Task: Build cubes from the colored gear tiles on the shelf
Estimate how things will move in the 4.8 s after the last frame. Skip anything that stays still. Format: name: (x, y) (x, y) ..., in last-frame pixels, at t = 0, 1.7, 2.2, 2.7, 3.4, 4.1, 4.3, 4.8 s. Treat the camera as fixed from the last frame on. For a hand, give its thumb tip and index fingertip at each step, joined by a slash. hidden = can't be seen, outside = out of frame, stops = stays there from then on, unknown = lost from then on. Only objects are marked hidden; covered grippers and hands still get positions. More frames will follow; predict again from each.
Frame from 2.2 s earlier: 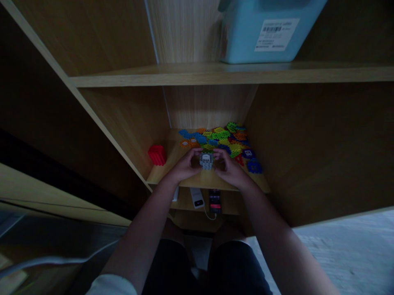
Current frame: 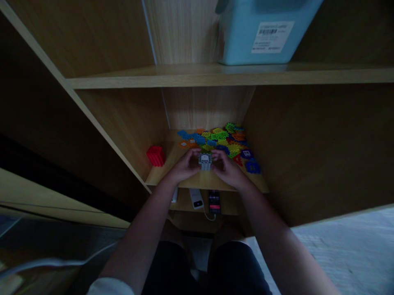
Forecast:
gray gear tile: hidden hidden (230, 127) (233, 129) (226, 151) (233, 145) (233, 145) (230, 148)
left hand: (203, 168)/(201, 152) (190, 155)/(192, 149) (191, 157)/(193, 150) stops

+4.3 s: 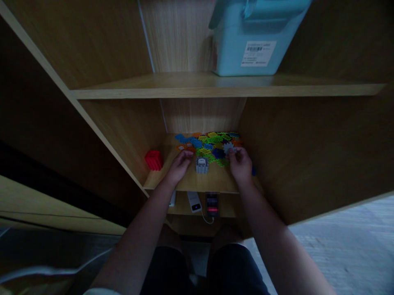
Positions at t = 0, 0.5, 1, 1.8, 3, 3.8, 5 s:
gray gear tile: (228, 148) (226, 151) (224, 149) (221, 151) (201, 161) (202, 161) hidden
left hand: (189, 160)/(192, 156) (190, 158)/(192, 156) (190, 158)/(192, 156) (191, 158)/(193, 156) (202, 170)/(197, 154) (202, 171)/(196, 154) (190, 154)/(189, 153)
right hand: (230, 150)/(231, 151) (227, 152)/(226, 152) (225, 152)/(226, 148) (225, 153)/(224, 153) (205, 168)/(206, 163) (205, 168)/(205, 162) (204, 174)/(205, 156)

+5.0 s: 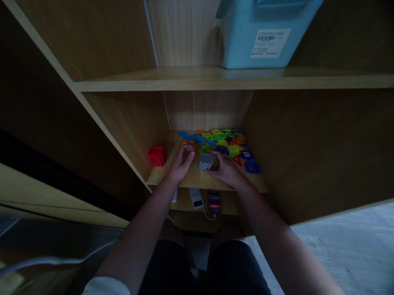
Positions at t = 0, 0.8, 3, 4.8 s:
gray gear-tile cube: (206, 161) (174, 171) (155, 169) (152, 169)
left hand: (194, 151)/(193, 149) outside (204, 274)/(205, 264) (141, 181)/(149, 173)
right hand: (207, 171)/(209, 153) (175, 182)/(177, 161) (155, 182)/(163, 175) unknown

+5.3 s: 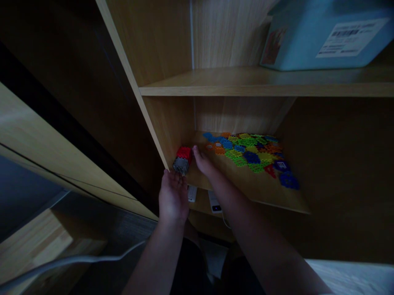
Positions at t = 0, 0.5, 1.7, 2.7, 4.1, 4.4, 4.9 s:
left hand: (166, 170)/(176, 165) (166, 164)/(176, 162) (167, 218)/(180, 215) (173, 176)/(179, 168) (211, 222)/(213, 222) (230, 185)/(231, 193) (229, 164)/(227, 172)

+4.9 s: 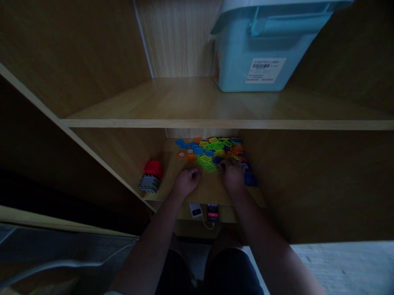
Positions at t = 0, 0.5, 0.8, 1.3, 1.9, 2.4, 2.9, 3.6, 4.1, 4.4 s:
dark blue gear tile: (218, 161) (219, 162) (218, 162) (202, 171) (199, 168) (199, 166) (198, 167) (199, 167) (197, 166) (201, 171)
dark blue gear tile: hidden hidden hidden (220, 165) (218, 165) (218, 166) (206, 172) (207, 167) (222, 166) (207, 173)
left hand: (199, 173)/(198, 181) (199, 175)/(198, 182) (201, 175)/(197, 183) (198, 169)/(198, 164) (199, 170)/(193, 167) (198, 170)/(192, 165) (198, 169)/(194, 165) (199, 170)/(193, 165) (194, 170)/(192, 166) (199, 172)/(200, 171)
right hand: (220, 167)/(221, 166) (224, 166)/(223, 165) (220, 167)/(221, 165) (206, 177)/(205, 176) (219, 168)/(222, 166) (220, 169)/(219, 167) (209, 177)/(206, 176) (210, 173)/(209, 171) (222, 167)/(222, 163) (205, 177)/(203, 170)

